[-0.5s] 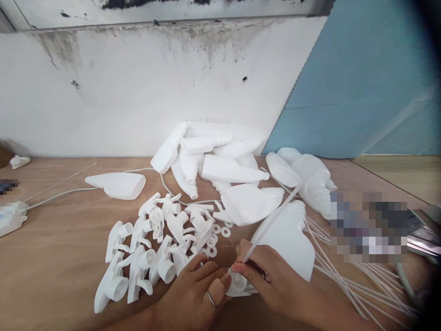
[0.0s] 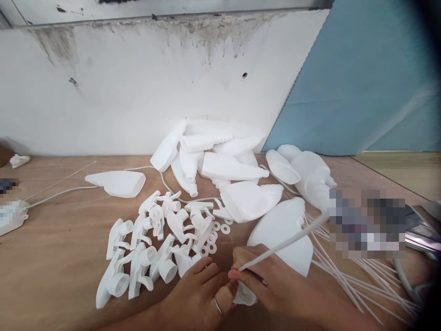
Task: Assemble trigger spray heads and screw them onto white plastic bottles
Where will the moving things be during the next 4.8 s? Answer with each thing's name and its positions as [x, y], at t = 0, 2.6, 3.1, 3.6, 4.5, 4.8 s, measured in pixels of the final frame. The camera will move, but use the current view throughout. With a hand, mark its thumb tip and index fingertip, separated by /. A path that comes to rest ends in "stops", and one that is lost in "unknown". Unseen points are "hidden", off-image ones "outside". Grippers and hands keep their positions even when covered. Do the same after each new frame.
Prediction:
white trigger spray head: [243, 293] [306, 230] [314, 230] [323, 229] stops
thin white dip tube: [283, 245] [264, 181] [250, 197] [237, 212] stops
white plastic bottle: [121, 183] hidden [132, 171] [155, 181] [150, 179] [154, 181]
right hand: [230, 267]/[247, 282] [292, 241]/[290, 220] unknown

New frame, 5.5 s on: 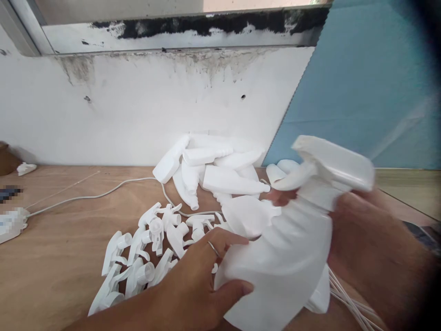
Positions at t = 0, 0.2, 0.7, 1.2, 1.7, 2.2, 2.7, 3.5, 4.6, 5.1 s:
white trigger spray head: [332, 165] [274, 183] [255, 194] [234, 205] [227, 203] [233, 205] [230, 203] [233, 208] stops
white plastic bottle: [279, 267] [264, 269] [252, 288] [239, 295] [232, 292] [233, 295] [238, 288] [236, 290] [238, 294] [243, 295]
left hand: [251, 291]/[247, 245] [250, 305]/[238, 255] [243, 191]/[242, 180] [225, 200]/[227, 197] [216, 198]/[222, 188] [221, 197]/[230, 191] [217, 199]/[224, 195] [220, 199]/[228, 200] stops
right hand: [334, 195]/[312, 165] [280, 197]/[262, 181] [267, 209]/[247, 187] [243, 217]/[226, 226] [234, 216]/[220, 222] [238, 212]/[222, 224] [241, 206]/[220, 225] [236, 217]/[219, 230] [240, 215]/[233, 236] [235, 218]/[227, 239]

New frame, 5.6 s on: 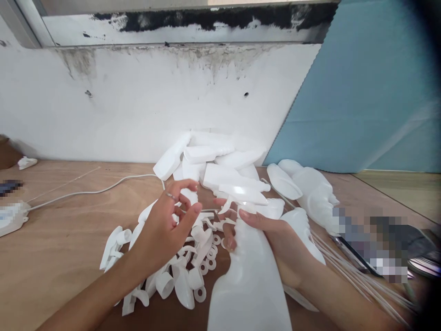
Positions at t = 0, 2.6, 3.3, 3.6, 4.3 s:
white plastic bottle: [249, 283] [38, 200] stops
white trigger spray head: hidden [157, 229] [170, 237] [186, 250] [224, 280]
small white ring washer: hidden [226, 242] [237, 289] [248, 269] [229, 278]
left hand: [199, 203]/[197, 189] [201, 293]/[218, 291] [172, 244]/[175, 222] unknown
right hand: [236, 208]/[226, 217] [232, 299]/[220, 261] [240, 287]/[236, 288] [249, 271]/[252, 281] [247, 292]/[231, 286]

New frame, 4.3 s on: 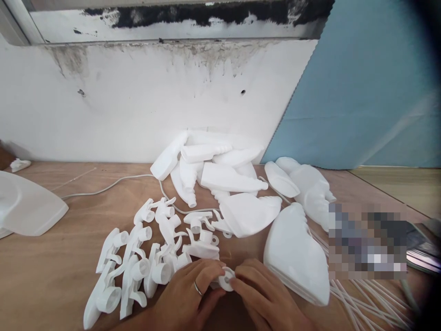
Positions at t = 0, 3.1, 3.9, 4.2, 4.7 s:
thin white dip tube: hidden [317, 258] [320, 269] [318, 261] [317, 271]
right hand: [245, 292]/[229, 286] [270, 260]/[259, 274] [239, 258]/[233, 276] [237, 260]/[233, 278] [237, 278]/[229, 286]

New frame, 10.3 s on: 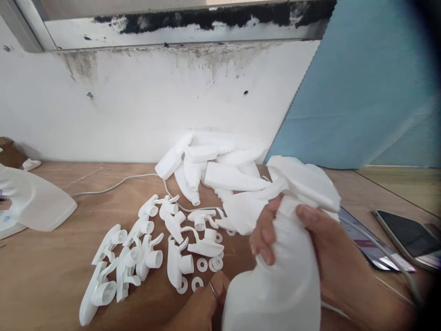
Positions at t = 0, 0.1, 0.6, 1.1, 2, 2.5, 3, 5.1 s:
white trigger spray head: [303, 184] [278, 187] [239, 199] [231, 200] [232, 203] [232, 203] [234, 203] hidden
white plastic bottle: [279, 280] [265, 277] [241, 285] [236, 285] [234, 290] [235, 287] [237, 290] hidden
left hand: outside/[244, 311] [243, 324]/[233, 283] [221, 197]/[221, 179] [216, 198]/[221, 190] [215, 197]/[222, 192] stops
right hand: [297, 209]/[275, 208] [274, 216]/[254, 222] [231, 210]/[223, 231] [239, 215]/[219, 226] [237, 213]/[228, 232] [237, 212]/[222, 238] [227, 223]/[220, 252] [295, 249]/[284, 237]

